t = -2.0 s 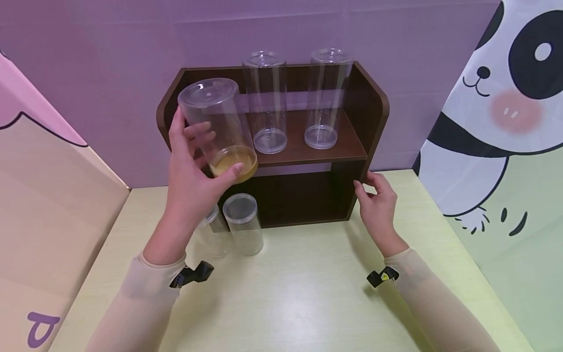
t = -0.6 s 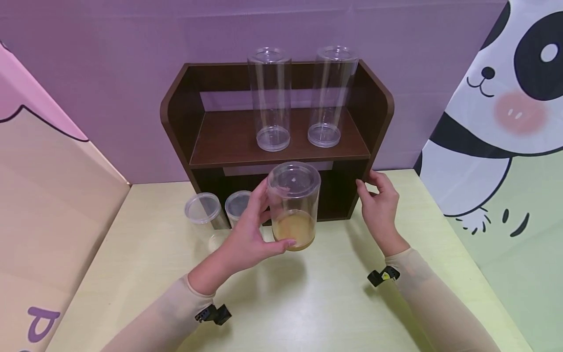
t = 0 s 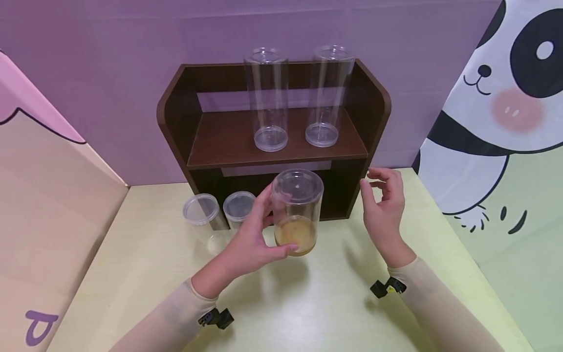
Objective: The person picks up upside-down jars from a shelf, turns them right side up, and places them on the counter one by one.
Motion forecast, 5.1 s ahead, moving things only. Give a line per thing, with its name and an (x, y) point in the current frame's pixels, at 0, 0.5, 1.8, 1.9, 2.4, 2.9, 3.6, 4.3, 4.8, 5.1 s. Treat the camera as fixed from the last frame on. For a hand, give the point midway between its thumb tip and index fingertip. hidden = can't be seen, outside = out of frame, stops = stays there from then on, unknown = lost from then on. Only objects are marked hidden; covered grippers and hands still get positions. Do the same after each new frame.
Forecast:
clear jar with tan lid: (296, 212) (301, 217) (307, 220) (307, 220) (311, 219) (315, 219) (309, 223) (298, 225) stops
left hand: (281, 213) (284, 217) (291, 230) (292, 232) (293, 236) (281, 232) (268, 226) (265, 215) (282, 213) (292, 213)
right hand: (355, 176) (317, 184) (302, 201) (302, 200) (312, 199) (335, 204) (334, 214) (317, 231) (302, 240) (299, 239)

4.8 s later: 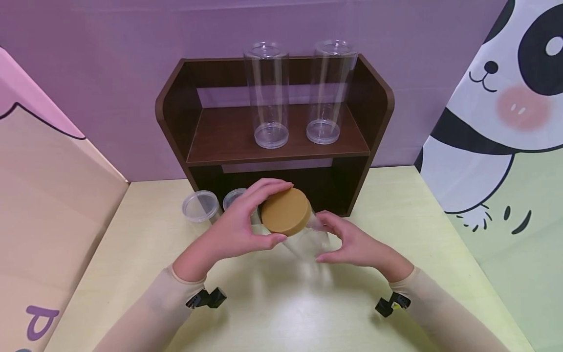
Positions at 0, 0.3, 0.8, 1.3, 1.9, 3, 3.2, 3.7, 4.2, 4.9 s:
clear jar with tan lid: (296, 226) (300, 225) (304, 227) (304, 228) (300, 223) (283, 209) (282, 212) (279, 218) stops
left hand: (282, 211) (292, 211) (299, 212) (298, 211) (271, 200) (219, 190) stops
right hand: (302, 239) (299, 237) (299, 235) (298, 236) (294, 231) (278, 217) (277, 219) (275, 227) stops

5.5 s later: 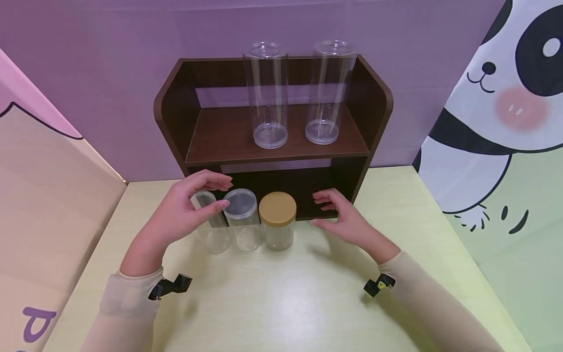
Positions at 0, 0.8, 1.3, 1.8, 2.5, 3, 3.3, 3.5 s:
left hand: (223, 194) (226, 196) (229, 195) (228, 195) (244, 137) (256, 118) (261, 118) (260, 118)
right hand: (304, 208) (340, 181) (359, 163) (354, 161) stops

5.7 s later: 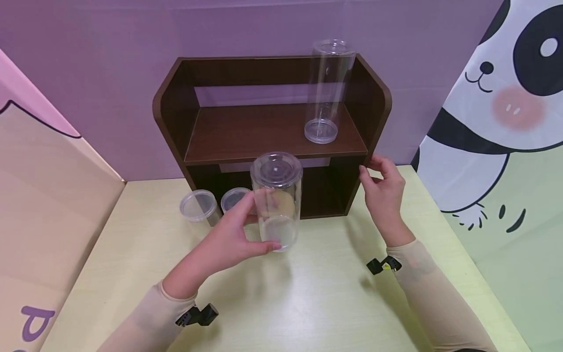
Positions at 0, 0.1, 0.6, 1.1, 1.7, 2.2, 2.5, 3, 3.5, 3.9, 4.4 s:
tall clear jar with clear lid: (278, 201) (278, 203) (279, 206) (290, 216) (294, 224) (295, 226) (297, 227) (297, 227) (286, 225) (282, 222) (280, 221)
left hand: (270, 221) (270, 221) (270, 223) (279, 235) (282, 238) (282, 248) (281, 248) (265, 245) (242, 234) (234, 225) (231, 218)
right hand: (354, 163) (354, 163) (351, 169) (302, 187) (288, 199) (288, 200) (291, 200) (313, 203) (319, 213) (316, 216) (313, 220)

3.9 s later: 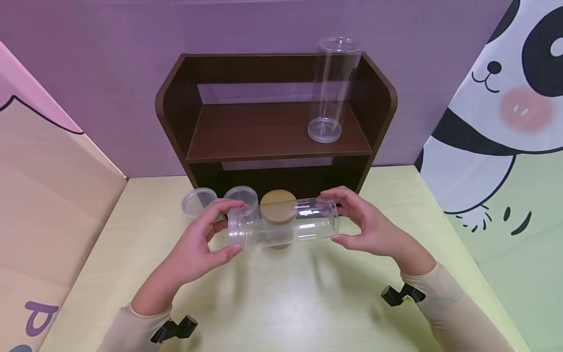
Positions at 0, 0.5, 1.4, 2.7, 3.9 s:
tall clear jar with clear lid: (284, 222) (282, 221) (277, 225) (293, 234) (319, 225)
left hand: (236, 224) (233, 217) (254, 203) (288, 220) (225, 194)
right hand: (319, 216) (316, 219) (299, 243) (287, 242) (311, 235)

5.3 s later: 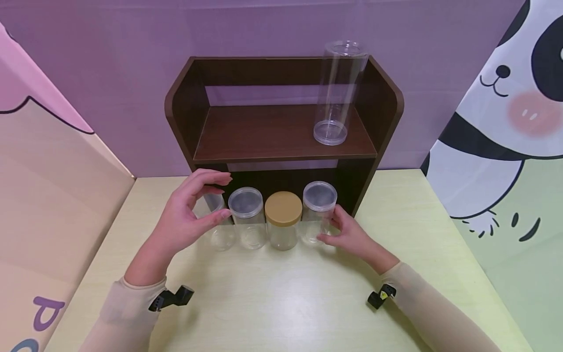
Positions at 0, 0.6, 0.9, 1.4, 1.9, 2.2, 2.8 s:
left hand: (224, 195) (224, 195) (223, 195) (209, 186) (177, 147) (181, 142) (181, 142)
right hand: (311, 221) (310, 223) (310, 224) (319, 222) (322, 224) (324, 224) (336, 208)

